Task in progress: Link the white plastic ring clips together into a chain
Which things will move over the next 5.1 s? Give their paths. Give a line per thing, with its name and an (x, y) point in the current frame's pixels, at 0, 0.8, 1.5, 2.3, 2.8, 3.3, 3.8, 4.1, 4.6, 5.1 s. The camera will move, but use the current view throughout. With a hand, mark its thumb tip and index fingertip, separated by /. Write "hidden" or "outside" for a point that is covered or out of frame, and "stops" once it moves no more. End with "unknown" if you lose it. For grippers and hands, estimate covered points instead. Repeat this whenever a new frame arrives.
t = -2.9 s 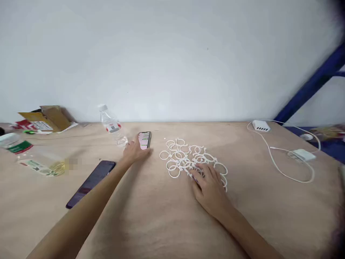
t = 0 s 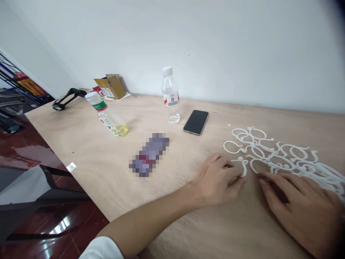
white plastic ring clip: (240, 168) (254, 191) (259, 191) (232, 208) stops
white plastic ring clip: hidden (267, 166) (267, 166) (246, 177) (252, 186) (247, 185) (242, 187) (242, 187) hidden hidden
white plastic ring clip: hidden hidden hidden hidden hidden (280, 165) (266, 163) (247, 172) (249, 182) (247, 184)
left hand: (245, 180)/(237, 182) (264, 204)/(264, 191) (256, 195)/(263, 185) (245, 172)/(247, 174) (267, 195)/(252, 179) (264, 193)/(248, 185) (254, 187)/(245, 163) (246, 166)/(248, 177) (255, 180)/(239, 188) (253, 186)/(234, 187)
right hand: (264, 185)/(258, 176) (264, 191)/(254, 177) (272, 185)/(257, 182) (260, 190)/(256, 182) (266, 184)/(254, 179) (271, 180)/(256, 179) (262, 165)/(257, 161) (263, 176)/(249, 166) (258, 177)/(249, 172) (259, 177)/(254, 189)

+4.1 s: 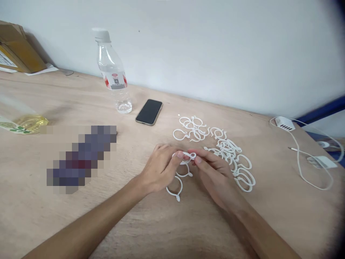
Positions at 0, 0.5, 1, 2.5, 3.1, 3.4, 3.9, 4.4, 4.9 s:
white plastic ring clip: (184, 156) (185, 165) (184, 167) hidden hidden hidden hidden hidden hidden
white plastic ring clip: hidden hidden hidden (184, 162) (190, 158) stops
white plastic ring clip: hidden hidden hidden hidden (220, 154) (202, 149) (183, 164) (185, 167) (183, 171)
left hand: (184, 151)/(187, 160) (190, 162)/(180, 171) (189, 167)/(177, 171) (188, 168)/(181, 170) (186, 172)/(193, 160) (192, 169)/(189, 149) (192, 167)/(183, 165) (189, 170)/(178, 173) (194, 178)/(196, 166)
right hand: (195, 157)/(187, 151) (192, 159)/(187, 155) (193, 159)/(190, 169) (190, 160)/(187, 161) (211, 152)/(216, 158) (212, 152)/(214, 152) (191, 163)/(191, 163) (196, 162)/(193, 169) (209, 151)/(210, 147)

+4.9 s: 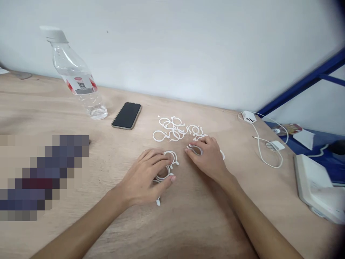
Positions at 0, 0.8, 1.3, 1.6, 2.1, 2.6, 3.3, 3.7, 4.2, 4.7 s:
white plastic ring clip: (196, 150) (191, 145) (161, 164) (159, 166) (160, 168) (164, 172) hidden hidden hidden hidden
white plastic ring clip: hidden hidden (196, 154) (196, 154) (196, 154) (178, 160) (169, 161) hidden hidden hidden
white plastic ring clip: hidden hidden hidden hidden hidden hidden (179, 147) (178, 147) (180, 146) (162, 169)
left hand: (172, 177)/(175, 165) (168, 168)/(169, 163) (167, 165)/(161, 167) (165, 165)/(157, 174) (168, 168)/(154, 174) (167, 173)/(167, 167) (171, 177)/(171, 176) (167, 170)/(158, 182) (166, 166)/(157, 180) (169, 168)/(163, 170)
right hand: (188, 148)/(189, 145) (196, 137)/(195, 138) (167, 158)/(166, 159) (165, 160)/(165, 164) (166, 160)/(164, 165) (180, 151)/(179, 146) (183, 153)/(176, 147) (185, 152)/(178, 153) (183, 151)/(184, 151) (170, 167)/(169, 161)

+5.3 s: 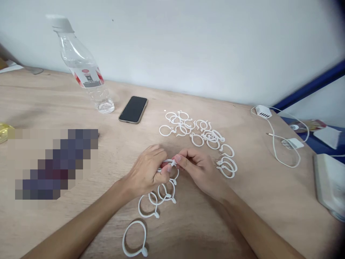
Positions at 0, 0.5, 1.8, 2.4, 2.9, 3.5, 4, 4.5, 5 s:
white plastic ring clip: (168, 165) (172, 171) hidden hidden hidden hidden hidden hidden hidden
white plastic ring clip: (197, 140) (197, 139) (163, 162) (167, 163) (168, 161) (157, 163) (157, 163) hidden hidden
white plastic ring clip: (165, 130) (165, 130) (165, 130) (165, 130) (165, 130) (161, 136) (164, 147) (163, 156) (158, 156)
left hand: (174, 163)/(161, 171) (176, 170)/(173, 167) (172, 155)/(165, 167) (178, 167)/(166, 169) (175, 164)/(166, 168) (152, 137)/(153, 135) (165, 147)/(167, 151) (172, 154)/(172, 158) (167, 153)/(159, 162)
right hand: (174, 156)/(177, 167) (194, 142)/(193, 143) (170, 166)/(157, 155) (174, 151)/(166, 157) (174, 149)/(171, 157) (171, 138)/(168, 140) (172, 143)/(172, 139) (173, 145)/(170, 143) (167, 150)/(164, 156)

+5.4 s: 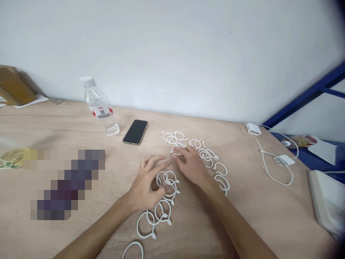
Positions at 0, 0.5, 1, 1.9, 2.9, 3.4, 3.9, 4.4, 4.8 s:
white plastic ring clip: (177, 150) (174, 150) (168, 158) (157, 170) hidden hidden hidden hidden hidden
white plastic ring clip: hidden hidden hidden (182, 144) (155, 169) (154, 169) (155, 170) hidden hidden
white plastic ring clip: hidden hidden hidden hidden (180, 146) (180, 146) (182, 149) (154, 162) (154, 166)
left hand: (163, 183)/(171, 165) (161, 171)/(163, 162) (161, 168)/(159, 156) (161, 173)/(162, 168) (152, 163)/(152, 176) (157, 165)/(155, 181) (158, 164)/(157, 177) (151, 162)/(156, 172) (152, 163)/(153, 176)
right hand: (177, 155)/(173, 150) (174, 154)/(171, 149) (168, 152)/(168, 153) (172, 153)/(170, 156) (159, 165)/(157, 163) (157, 166)/(162, 172) (182, 152)/(181, 151) (158, 171)/(154, 174) (161, 164)/(158, 161)

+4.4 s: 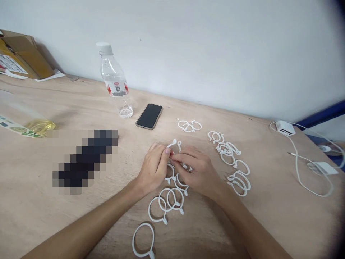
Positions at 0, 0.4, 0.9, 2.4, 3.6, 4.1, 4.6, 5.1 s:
white plastic ring clip: (174, 147) (174, 152) (174, 157) hidden hidden hidden hidden hidden
white plastic ring clip: (188, 127) (188, 127) (188, 127) (186, 128) (178, 160) hidden hidden hidden
white plastic ring clip: (183, 124) (183, 124) (183, 124) (183, 124) (183, 124) (188, 127) (173, 156) (174, 161)
left hand: (168, 148)/(172, 159) (169, 149)/(169, 163) (171, 149)/(172, 164) (173, 160)/(179, 158) (171, 151)/(169, 166) (176, 157)/(176, 149) (167, 149)/(166, 162) (177, 159)/(173, 163)
right hand: (176, 158)/(171, 161) (179, 151)/(175, 148) (178, 151)/(177, 154) (182, 128)/(186, 129) (181, 157)/(183, 169) (191, 130)/(187, 133) (186, 162)/(183, 156) (180, 160)/(178, 156)

